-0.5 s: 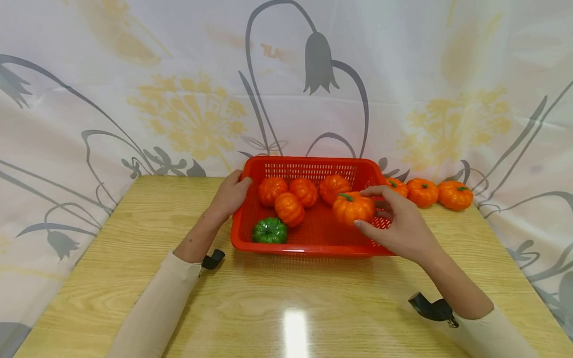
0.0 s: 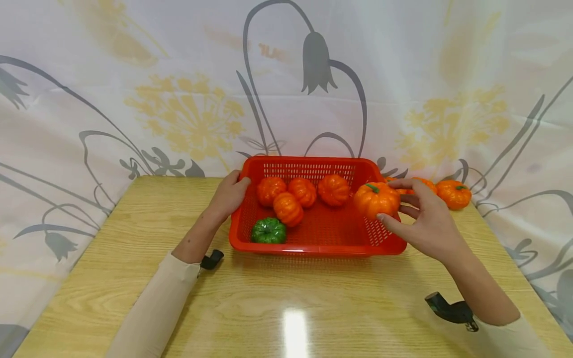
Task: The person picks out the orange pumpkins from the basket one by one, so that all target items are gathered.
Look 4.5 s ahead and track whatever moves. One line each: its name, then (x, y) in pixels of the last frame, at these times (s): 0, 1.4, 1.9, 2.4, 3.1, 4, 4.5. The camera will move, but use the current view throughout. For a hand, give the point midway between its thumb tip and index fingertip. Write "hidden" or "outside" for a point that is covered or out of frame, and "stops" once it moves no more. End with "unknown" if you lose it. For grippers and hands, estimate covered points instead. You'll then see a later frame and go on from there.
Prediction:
small orange pumpkin: (376, 201) (414, 199) (407, 211) (403, 217) stops
right hand: (384, 202) (415, 198) (405, 210) (401, 217) (409, 200) (356, 207) (329, 211)

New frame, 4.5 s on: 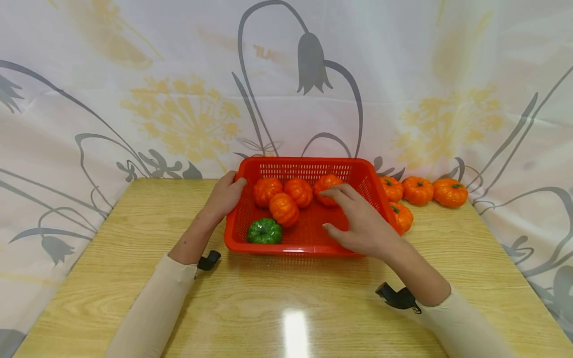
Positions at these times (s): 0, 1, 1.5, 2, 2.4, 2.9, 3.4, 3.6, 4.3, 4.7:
small orange pumpkin: (284, 209) (284, 209) (281, 209) (286, 213) (290, 214) (296, 212) (306, 213) (309, 212) (322, 213) (334, 209)
right hand: (324, 211) (286, 211) (281, 210) (285, 209) (287, 213) (294, 214) (303, 211) (307, 211) (323, 213) (337, 210)

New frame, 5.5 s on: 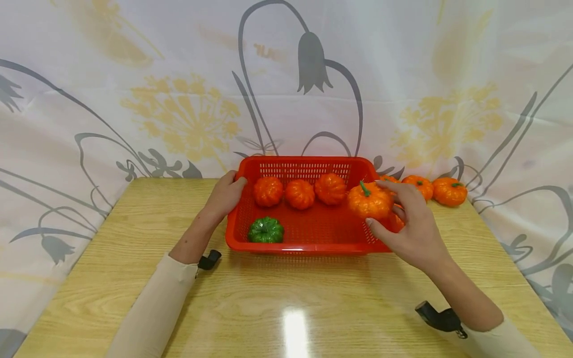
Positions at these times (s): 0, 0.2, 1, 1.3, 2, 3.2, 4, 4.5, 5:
small orange pumpkin: (370, 201) (380, 198) (410, 192) (418, 191) (430, 199) (431, 214) (424, 216) stops
right hand: (374, 202) (383, 199) (418, 192) (425, 192) (431, 196) (431, 210) (433, 206) (426, 193) (411, 192)

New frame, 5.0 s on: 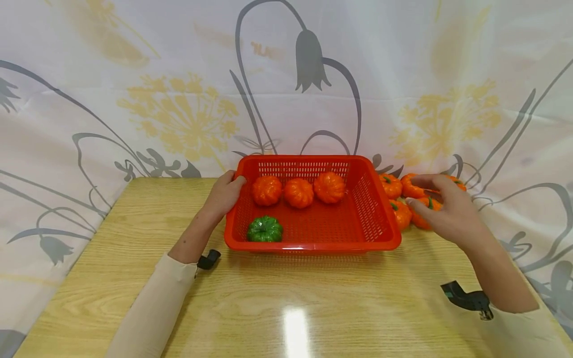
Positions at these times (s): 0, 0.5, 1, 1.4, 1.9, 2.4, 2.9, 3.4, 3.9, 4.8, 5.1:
small orange pumpkin: (329, 187) (329, 187) (329, 187) (329, 187) (330, 188) (329, 189) (330, 186) (337, 181) (347, 183) (396, 196) (416, 191)
right hand: (410, 190) (389, 189) (361, 177) (344, 175) (333, 175) (326, 180) (325, 179) (332, 177) (344, 181) (399, 197) (420, 194)

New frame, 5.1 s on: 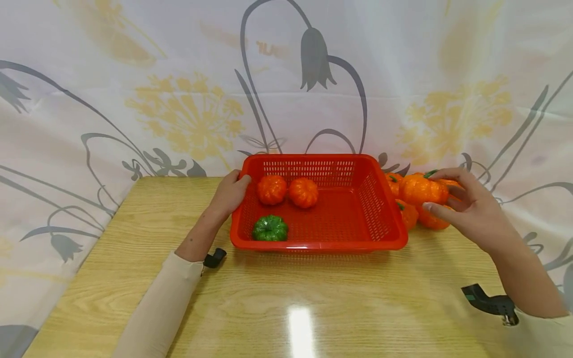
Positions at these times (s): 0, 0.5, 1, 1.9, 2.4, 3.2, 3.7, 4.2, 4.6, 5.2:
small orange pumpkin: (423, 191) (452, 190) (467, 196) (475, 213) (474, 215) stops
right hand: (427, 193) (456, 190) (470, 199) (478, 217) (473, 217) (475, 199) (445, 193) (405, 175) (356, 159) (315, 162)

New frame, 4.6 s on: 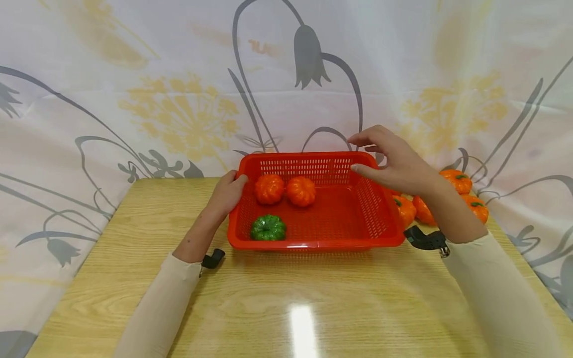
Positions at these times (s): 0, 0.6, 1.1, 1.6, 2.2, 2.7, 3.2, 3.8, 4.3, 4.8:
small orange pumpkin: (301, 191) (301, 191) (301, 191) (301, 192) (308, 195) (308, 192) (304, 187) (306, 181) (326, 189) (350, 205)
right hand: (352, 157) (311, 160) (298, 179) (298, 189) (305, 195) (306, 192) (302, 189) (304, 186) (324, 191) (348, 205)

